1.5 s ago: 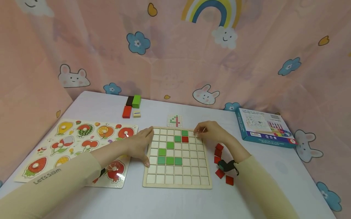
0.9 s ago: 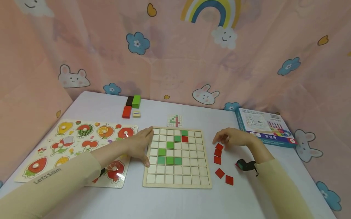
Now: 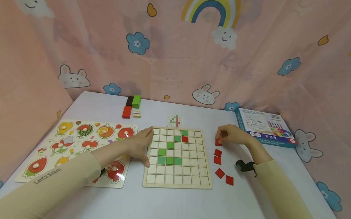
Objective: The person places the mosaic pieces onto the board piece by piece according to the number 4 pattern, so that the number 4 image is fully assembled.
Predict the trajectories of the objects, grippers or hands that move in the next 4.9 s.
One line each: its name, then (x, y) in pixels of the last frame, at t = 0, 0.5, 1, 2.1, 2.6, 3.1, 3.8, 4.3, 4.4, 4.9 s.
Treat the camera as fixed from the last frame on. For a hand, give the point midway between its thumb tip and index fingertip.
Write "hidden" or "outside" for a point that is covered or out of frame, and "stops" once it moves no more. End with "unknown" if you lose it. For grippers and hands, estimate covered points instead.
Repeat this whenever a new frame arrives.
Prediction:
red square mosaic tile: (218, 142) (196, 141) (185, 145) stops
red square mosaic tile: (218, 153) (218, 153) (218, 153) (218, 153) (217, 151) (213, 146) (189, 149) (186, 153) stops
right hand: (219, 142) (196, 139) (185, 144) (216, 148) (218, 153) (214, 145) (191, 148) (186, 152) (186, 152) (202, 149)

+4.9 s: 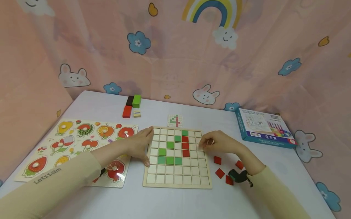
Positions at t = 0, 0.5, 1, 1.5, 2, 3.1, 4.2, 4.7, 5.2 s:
red square mosaic tile: (218, 160) (218, 160) (218, 160) (217, 155) (202, 153) (186, 161) stops
red square mosaic tile: (220, 173) (220, 173) (220, 173) (220, 173) (220, 173) (220, 173) (220, 173) (216, 167) (196, 163)
right hand: (202, 149) (219, 157) (218, 161) (219, 154) (202, 152) (191, 158) (219, 175) (216, 168) (196, 162)

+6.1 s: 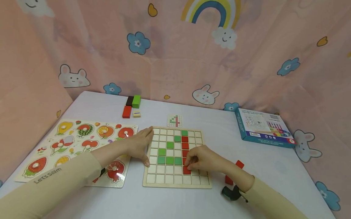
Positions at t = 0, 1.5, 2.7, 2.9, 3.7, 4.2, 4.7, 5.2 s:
red square mosaic tile: (229, 180) (224, 178) (189, 176) (187, 180) stops
red square mosaic tile: (240, 164) (240, 164) (240, 164) (240, 164) (240, 164) (240, 164) (239, 163) (228, 157)
right hand: (187, 169) (226, 177) (190, 175) (189, 179) (216, 158) (239, 163) (240, 164) (231, 157)

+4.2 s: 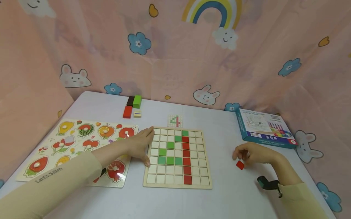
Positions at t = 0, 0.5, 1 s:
red square mosaic tile: (240, 165) (240, 164) (228, 157)
right hand: (239, 164) (241, 165) (231, 157)

